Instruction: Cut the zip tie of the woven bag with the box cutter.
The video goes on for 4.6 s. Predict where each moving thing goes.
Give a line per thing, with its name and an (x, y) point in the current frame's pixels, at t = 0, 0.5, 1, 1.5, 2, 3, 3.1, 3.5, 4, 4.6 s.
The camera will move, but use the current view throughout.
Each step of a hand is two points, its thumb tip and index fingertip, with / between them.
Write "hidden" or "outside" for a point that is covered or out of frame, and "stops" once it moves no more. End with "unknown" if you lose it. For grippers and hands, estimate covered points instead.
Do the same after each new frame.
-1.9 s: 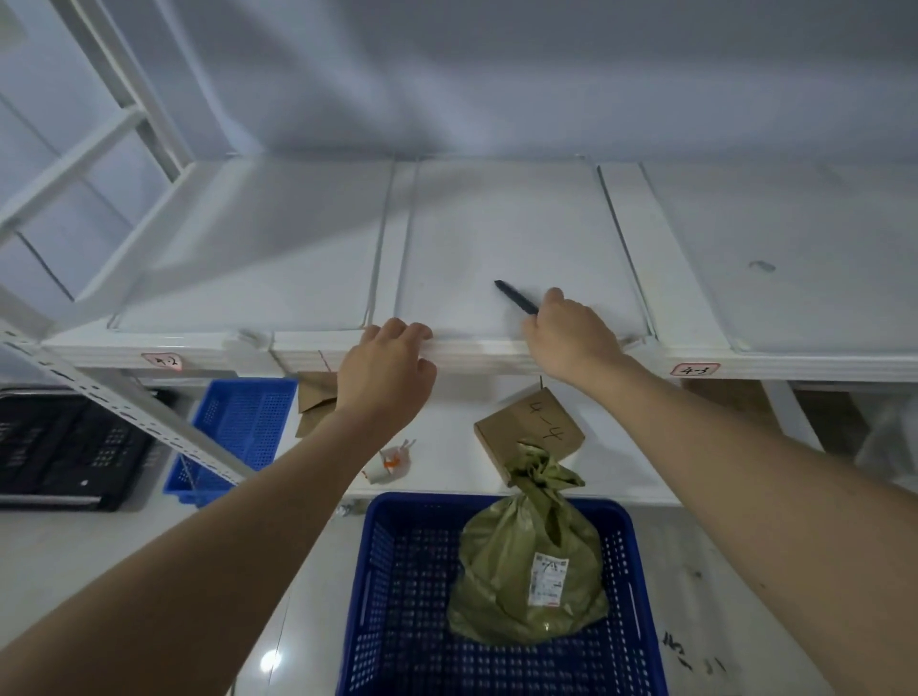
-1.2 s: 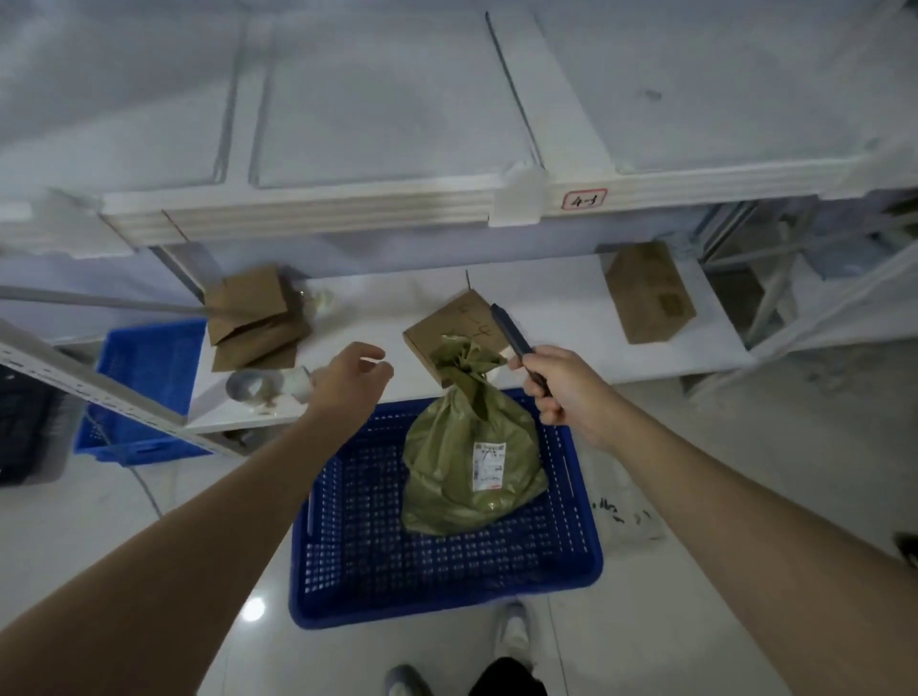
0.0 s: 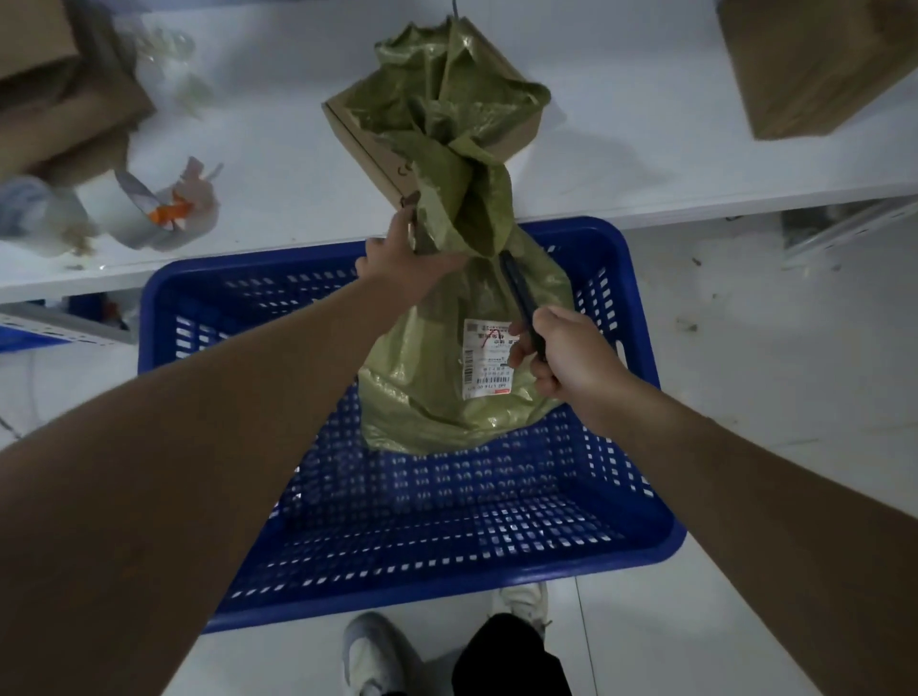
black box cutter: (525, 306) (541, 301) (509, 321) (496, 369) (483, 405) (454, 363) (453, 361) (503, 450) (471, 385) (470, 395)
green woven bag: (456, 309) (447, 337) (437, 367) (437, 361) (440, 358) (438, 351) (438, 351) (435, 351) (442, 346) (456, 351)
white zip tie: hidden hidden hidden (443, 340) (440, 336) (438, 318) (438, 318) (432, 314) (441, 317) (448, 320)
right hand: (537, 315)/(511, 337) (489, 331)/(497, 313) (496, 356)/(493, 339) (504, 390)/(502, 419) (497, 416)/(503, 453) (446, 371)/(449, 391) (445, 369)/(449, 390) (440, 352)/(440, 380) (448, 356)/(445, 381) (448, 359)/(443, 386)

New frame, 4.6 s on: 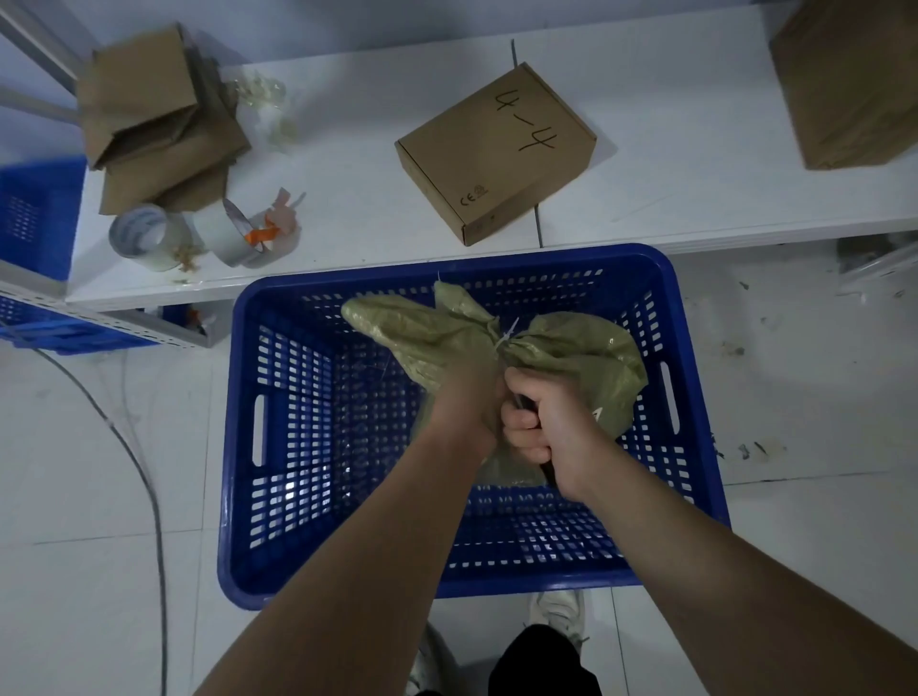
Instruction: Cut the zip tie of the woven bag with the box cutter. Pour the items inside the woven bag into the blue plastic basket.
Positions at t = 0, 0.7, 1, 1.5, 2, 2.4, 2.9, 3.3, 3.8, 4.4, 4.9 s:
black box cutter: (526, 406) (530, 406) (555, 431) (571, 386) (575, 377) (577, 363) (527, 317) (525, 325) (523, 336) (591, 546) (546, 528)
green woven bag: (509, 366) (498, 362) (505, 371) (498, 360) (493, 335) (496, 335) (496, 355) (510, 353) (466, 344) (517, 414) (516, 386)
white zip tie: (505, 337) (516, 348) (517, 349) (514, 335) (527, 329) (531, 335) hidden hidden hidden hidden hidden
left hand: (486, 362)/(507, 385) (495, 358)/(523, 377) (492, 365)/(526, 373) (492, 342)/(507, 349) (497, 316)/(489, 315) (509, 316)/(488, 315) (505, 408)/(517, 387) (453, 411)/(422, 354) (497, 382)/(498, 378) (498, 342)/(551, 376) (475, 343)/(558, 385)
right hand: (506, 373)/(503, 397) (517, 375)/(510, 398) (549, 364)/(541, 380) (564, 372)/(551, 348) (550, 379)/(543, 327) (548, 371)/(549, 322) (489, 369)/(501, 294) (541, 344)/(536, 354) (495, 371)/(486, 341) (621, 443)/(554, 468) (558, 418)/(519, 454)

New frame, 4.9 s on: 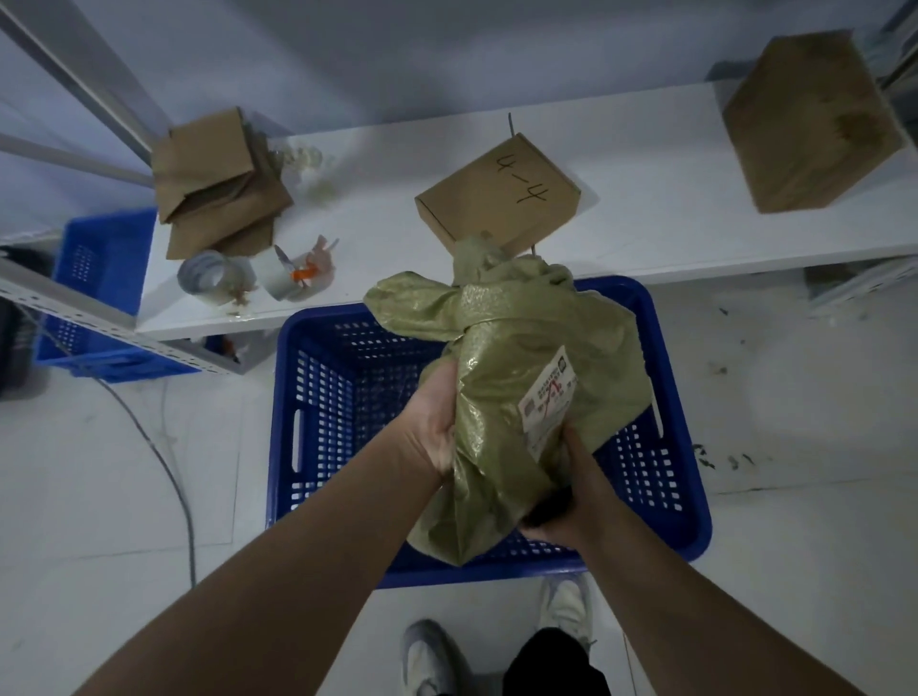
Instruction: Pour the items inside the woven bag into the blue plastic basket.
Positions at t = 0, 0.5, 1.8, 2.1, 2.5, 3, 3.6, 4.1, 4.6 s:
black box cutter: (548, 508) (633, 439) (559, 356) (658, 312) (625, 337) (606, 305) (572, 266) (597, 263) (615, 281)
green woven bag: (519, 387) (513, 398) (514, 402) (495, 379) (463, 384) (454, 390) (503, 404) (483, 389) (466, 394)
left hand: (487, 350)/(550, 380) (452, 334)/(508, 350) (525, 343)/(528, 366) (482, 370)/(491, 364) (439, 369)/(457, 367) (419, 376)/(431, 386) (500, 333)/(513, 288) (478, 315)/(459, 305) (343, 278)/(356, 308)
right hand: (554, 415)/(524, 450) (599, 457)/(591, 438) (521, 392)/(539, 388) (590, 341)/(626, 342) (576, 351)/(595, 345) (598, 329)/(591, 331) (541, 322)/(554, 308) (570, 337)/(586, 312) (556, 343)/(572, 283)

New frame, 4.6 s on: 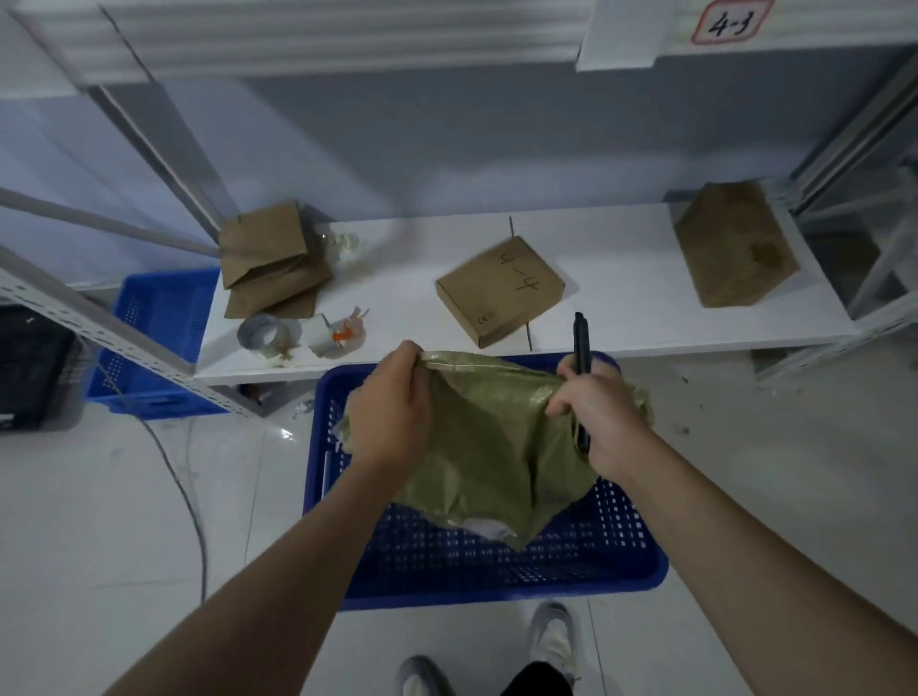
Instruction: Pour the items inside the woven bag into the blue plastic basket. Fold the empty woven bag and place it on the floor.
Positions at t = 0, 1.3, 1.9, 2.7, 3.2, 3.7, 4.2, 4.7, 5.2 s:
black box cutter: (582, 373) (548, 388) (578, 348) (606, 416) (611, 376) (591, 379) (596, 363) (735, 348) (687, 328)
green woven bag: (491, 438) (463, 449) (481, 432) (443, 448) (477, 473) (491, 460) (473, 431) (492, 374) (494, 420)
left hand: (417, 362)/(423, 380) (420, 390)/(442, 392) (399, 392)/(432, 414) (468, 421)/(469, 406) (430, 510)/(442, 456) (463, 387)/(461, 395) (459, 389)/(456, 394) (312, 357)/(315, 359) (346, 410)/(366, 346)
right hand: (547, 408)/(557, 373) (502, 388)/(494, 367) (502, 383)/(491, 377) (553, 393)/(547, 404) (563, 443)/(550, 397) (538, 417)/(532, 408) (566, 412)/(576, 386) (679, 385)/(681, 351) (649, 372)/(662, 327)

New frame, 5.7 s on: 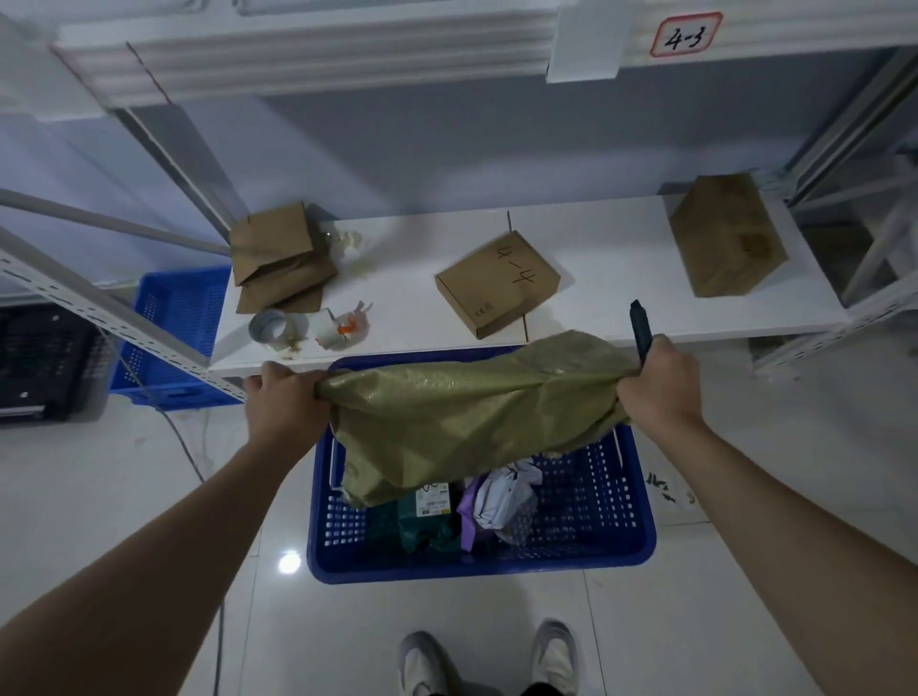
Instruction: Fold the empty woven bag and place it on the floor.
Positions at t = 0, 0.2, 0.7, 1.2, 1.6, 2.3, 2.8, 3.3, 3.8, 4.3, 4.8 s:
black box cutter: (641, 333) (569, 338) (563, 340) hidden hidden (636, 327) (650, 299) (651, 299) (502, 344) hidden hidden
green woven bag: (473, 413) (452, 410) (464, 350) (476, 368) (501, 396) (465, 404) (466, 404) (483, 449) (474, 446) (467, 383) (461, 417)
left hand: (314, 394)/(322, 381) (351, 371)/(370, 365) (413, 293)/(376, 239) (335, 361)/(303, 344) (395, 389)/(406, 363) (339, 363)/(343, 348) (304, 338)/(324, 316) (376, 392)/(363, 384) (432, 349)/(431, 325) (464, 393)/(446, 338) (415, 394)/(408, 417)
right hand: (642, 388)/(641, 365) (562, 406)/(579, 359) (530, 369)/(521, 341) (596, 362)/(573, 346) (613, 326)/(589, 319) (581, 317)/(569, 326) (584, 353)/(606, 313) (602, 329)/(634, 330) (496, 418)/(509, 366) (507, 379)/(512, 356) (510, 387)/(502, 375)

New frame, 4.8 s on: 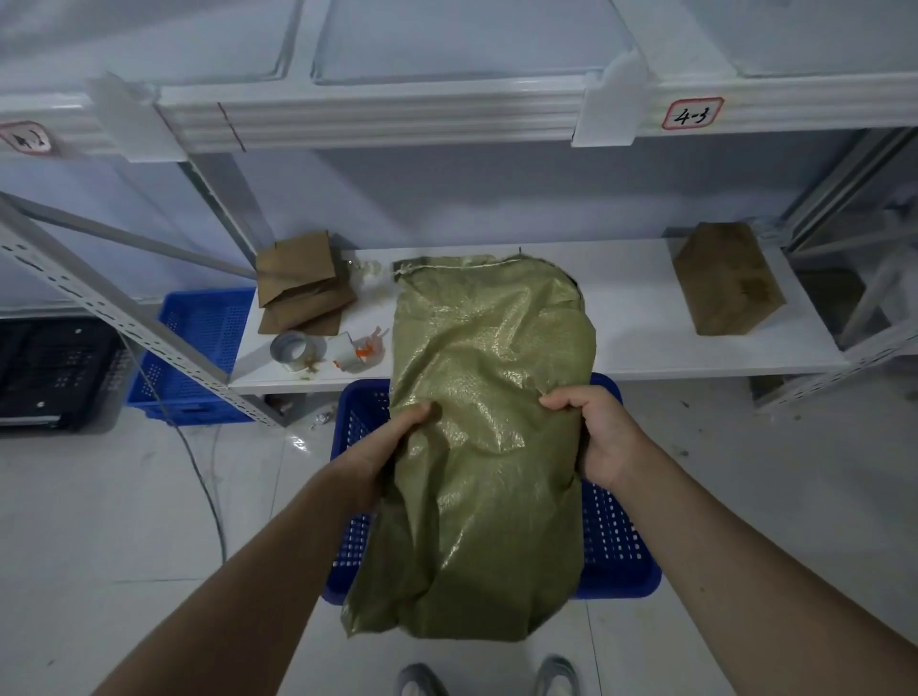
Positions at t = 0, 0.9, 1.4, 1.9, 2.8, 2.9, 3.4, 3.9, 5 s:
black box cutter: hidden (599, 368) (613, 385) (554, 380) (580, 397) (587, 396) (587, 439) (603, 507) (536, 678)
green woven bag: (485, 438) (483, 413) (473, 403) (475, 409) (484, 422) (497, 431) (503, 483) (492, 558) outside
left hand: (443, 414)/(432, 437) (428, 393)/(423, 364) (409, 379)/(424, 385) (433, 392)/(449, 392) (440, 370)/(458, 378) (449, 384)/(452, 391) (418, 435)/(433, 440) (394, 472)/(443, 498) outside
right hand: (532, 411)/(525, 400) (550, 399)/(559, 374) (579, 390)/(570, 382) (517, 392)/(514, 398) (534, 396)/(541, 389) (541, 402)/(543, 393) (538, 449)/(543, 432) (551, 535)/(578, 516) outside

